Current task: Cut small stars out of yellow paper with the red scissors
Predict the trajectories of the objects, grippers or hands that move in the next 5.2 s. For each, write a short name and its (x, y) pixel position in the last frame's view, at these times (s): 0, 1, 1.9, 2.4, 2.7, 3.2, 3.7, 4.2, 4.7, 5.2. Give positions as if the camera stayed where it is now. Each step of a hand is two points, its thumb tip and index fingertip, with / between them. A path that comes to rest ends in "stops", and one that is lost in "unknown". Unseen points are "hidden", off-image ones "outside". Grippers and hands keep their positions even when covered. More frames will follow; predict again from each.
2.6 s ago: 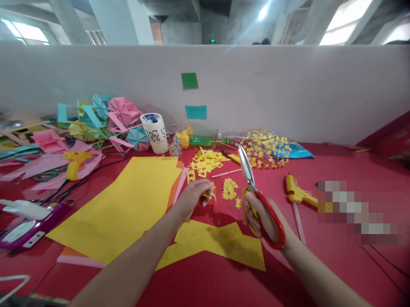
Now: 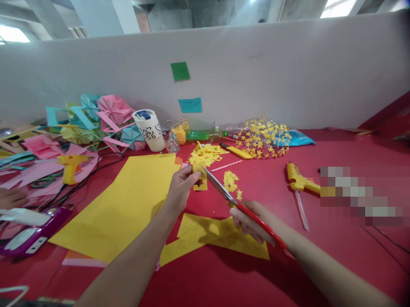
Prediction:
small yellow paper piece: (200, 177) (198, 178) (205, 174) (206, 173) (206, 173) (202, 177) (198, 168) stops
left hand: (200, 172)/(201, 178) (199, 174)/(198, 179) (203, 173)/(205, 185) (205, 174)/(206, 188) (204, 173)/(207, 187) (201, 171)/(198, 179) (198, 164)/(197, 171) (200, 168)/(193, 172) stops

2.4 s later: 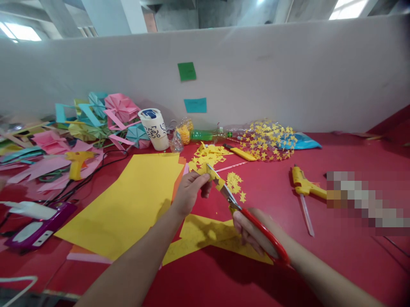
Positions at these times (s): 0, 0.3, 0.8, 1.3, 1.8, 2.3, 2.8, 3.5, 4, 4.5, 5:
small yellow paper piece: (211, 174) (211, 174) (207, 177) (203, 169) (203, 164) (204, 166) (204, 166) (204, 167) (204, 167) (204, 167) (204, 171)
left hand: (209, 174)/(211, 189) (209, 174)/(211, 188) (206, 172)/(203, 180) (203, 164)/(201, 171) (205, 168)/(197, 173) (205, 171)/(200, 173) (205, 171)/(200, 174) (205, 172)/(201, 173) (205, 172)/(200, 174) (205, 171)/(200, 173) (207, 171)/(206, 179)
right hand: (229, 211)/(239, 232) (229, 211)/(240, 232) (230, 212)/(244, 229) (227, 215)/(245, 228) (227, 217)/(246, 229) (229, 218)/(246, 230) (229, 217)/(246, 230) (229, 215)/(244, 229) (228, 214)/(245, 229) (229, 215)/(247, 228) (230, 215)/(244, 230)

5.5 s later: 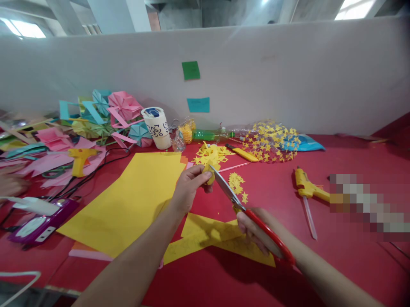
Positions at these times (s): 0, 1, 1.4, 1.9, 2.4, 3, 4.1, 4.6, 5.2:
red-handled scissors: (245, 211) (247, 209) (246, 211) (254, 206) (246, 210) stops
small yellow paper piece: (209, 173) (206, 168) (207, 171) (217, 160) (203, 162) stops
left hand: (212, 173)/(210, 180) (207, 168)/(206, 171) (208, 172)/(205, 175) (220, 178)/(218, 180) (209, 170)/(211, 177) stops
right hand: (231, 212)/(244, 230) (232, 211)/(248, 228) (233, 214)/(245, 229) (244, 202)/(243, 225) (232, 211)/(243, 228) (229, 219)/(246, 232) (231, 213)/(245, 229) stops

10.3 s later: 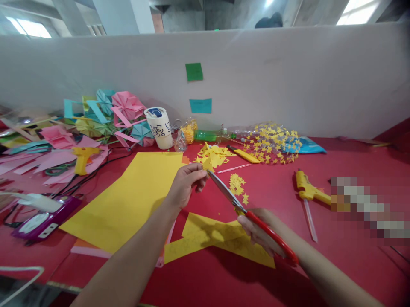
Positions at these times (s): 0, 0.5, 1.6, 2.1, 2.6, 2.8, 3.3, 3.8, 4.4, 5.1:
small yellow paper piece: (208, 165) (208, 165) (209, 168) (209, 165) (221, 171) stops
left hand: (208, 172)/(204, 178) (208, 172)/(208, 181) (210, 174)/(211, 183) (206, 169)/(207, 174) (208, 170)/(208, 176) (209, 171)/(208, 178) (208, 171)/(207, 178) (208, 172)/(206, 179) (207, 170)/(206, 176) (212, 173)/(210, 182)

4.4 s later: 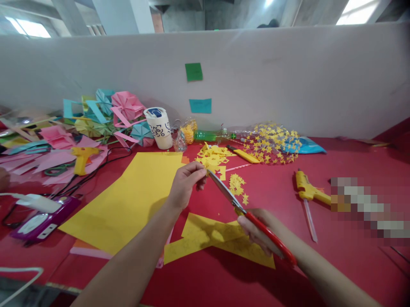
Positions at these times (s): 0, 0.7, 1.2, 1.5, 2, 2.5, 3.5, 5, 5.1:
red-handled scissors: (247, 214) (247, 214) (247, 214) (246, 214) (266, 194) (277, 189) (274, 188) (268, 191) (267, 189)
long yellow paper strip: (197, 241) (197, 241) (197, 241) (197, 241) (197, 241) (197, 241) (197, 241) (211, 221) (210, 218)
small yellow paper star: (208, 171) (211, 171) (211, 170) (210, 170) (215, 182) (235, 186) hidden hidden hidden
left hand: (206, 171)/(205, 177) (211, 173)/(210, 182) (211, 172)/(212, 181) (211, 172)/(213, 181) (218, 174)/(213, 181) (235, 191)/(231, 194) (202, 179)/(204, 177) (245, 205)/(242, 211) (248, 202)/(246, 207)
right hand: (232, 219)/(251, 235) (232, 216)/(247, 235) (231, 215)/(248, 232) (229, 217)/(249, 232) (255, 187)/(255, 209) (265, 179)/(262, 200) (263, 179)/(261, 197) (247, 196)/(264, 207) (246, 197)/(264, 206)

